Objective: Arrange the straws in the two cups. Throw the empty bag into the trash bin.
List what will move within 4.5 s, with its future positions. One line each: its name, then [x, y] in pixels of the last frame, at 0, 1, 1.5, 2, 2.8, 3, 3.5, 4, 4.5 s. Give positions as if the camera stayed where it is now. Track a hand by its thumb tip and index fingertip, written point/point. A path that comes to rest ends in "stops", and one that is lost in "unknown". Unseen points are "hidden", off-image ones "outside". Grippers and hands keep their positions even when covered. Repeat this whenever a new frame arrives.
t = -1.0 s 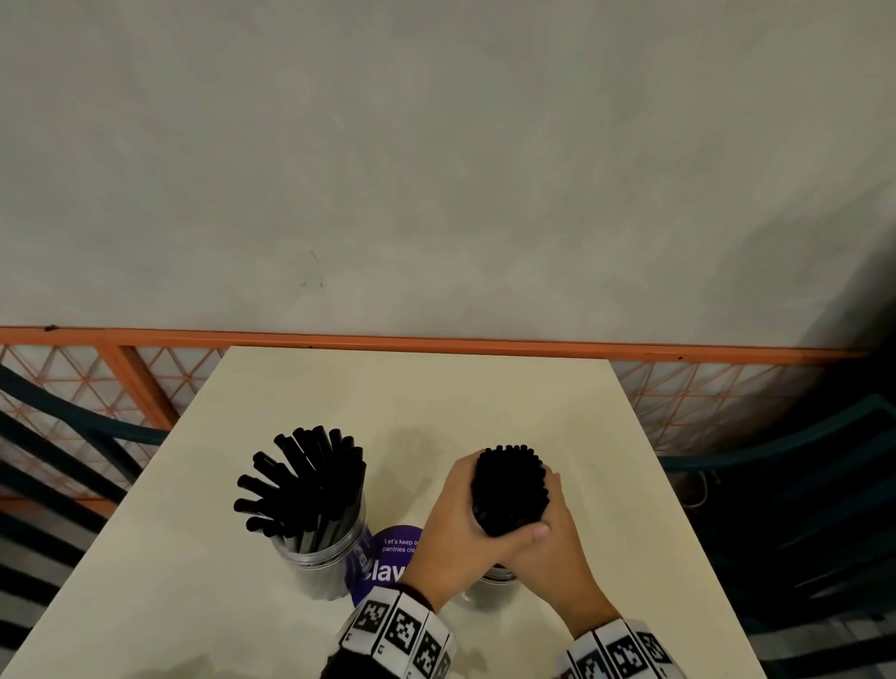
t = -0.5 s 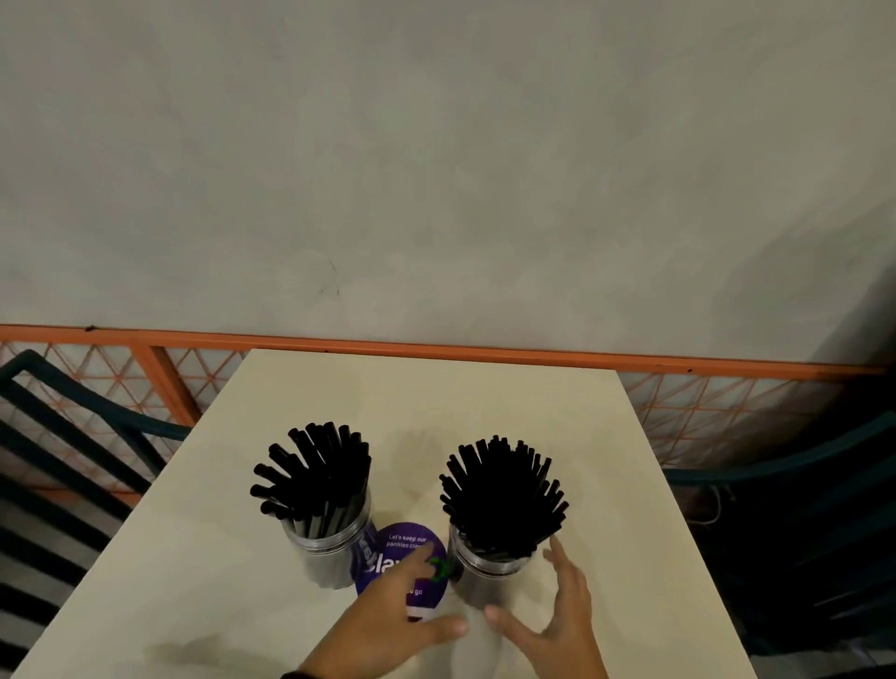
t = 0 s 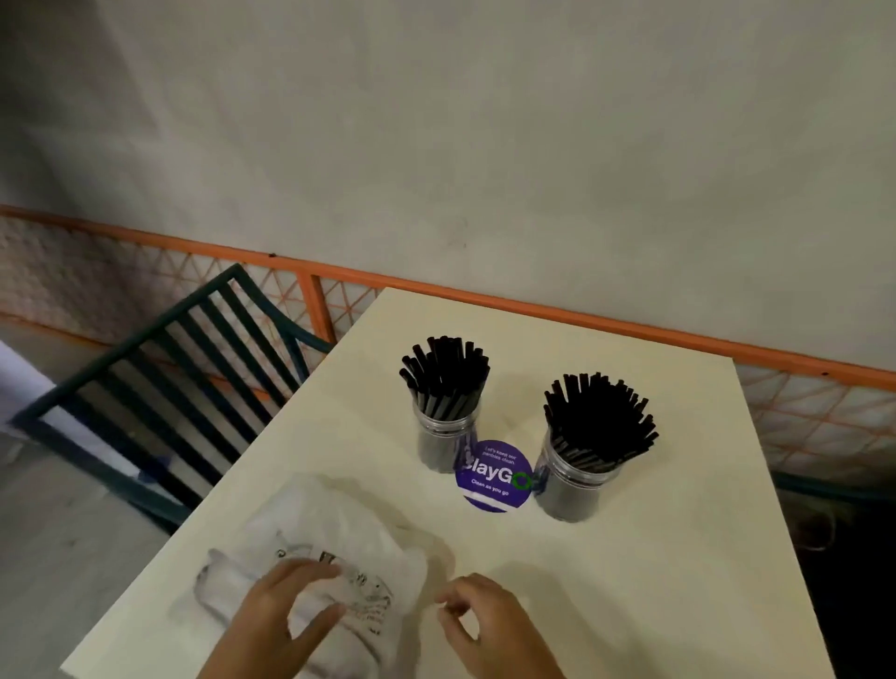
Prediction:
white printed plastic bag: [319, 577] [254, 581] [224, 601] [116, 617] [277, 642] outside outside outside outside
left hand: [351, 618]/[360, 567] [259, 572]/[292, 578] [199, 560]/[260, 571] [179, 552]/[164, 560] outside/[331, 621] outside outside outside outside
right hand: [438, 611]/[424, 608] [202, 624]/[268, 548] [263, 566]/[258, 544] [212, 628]/[215, 606] [296, 662]/[289, 639] outside outside outside outside

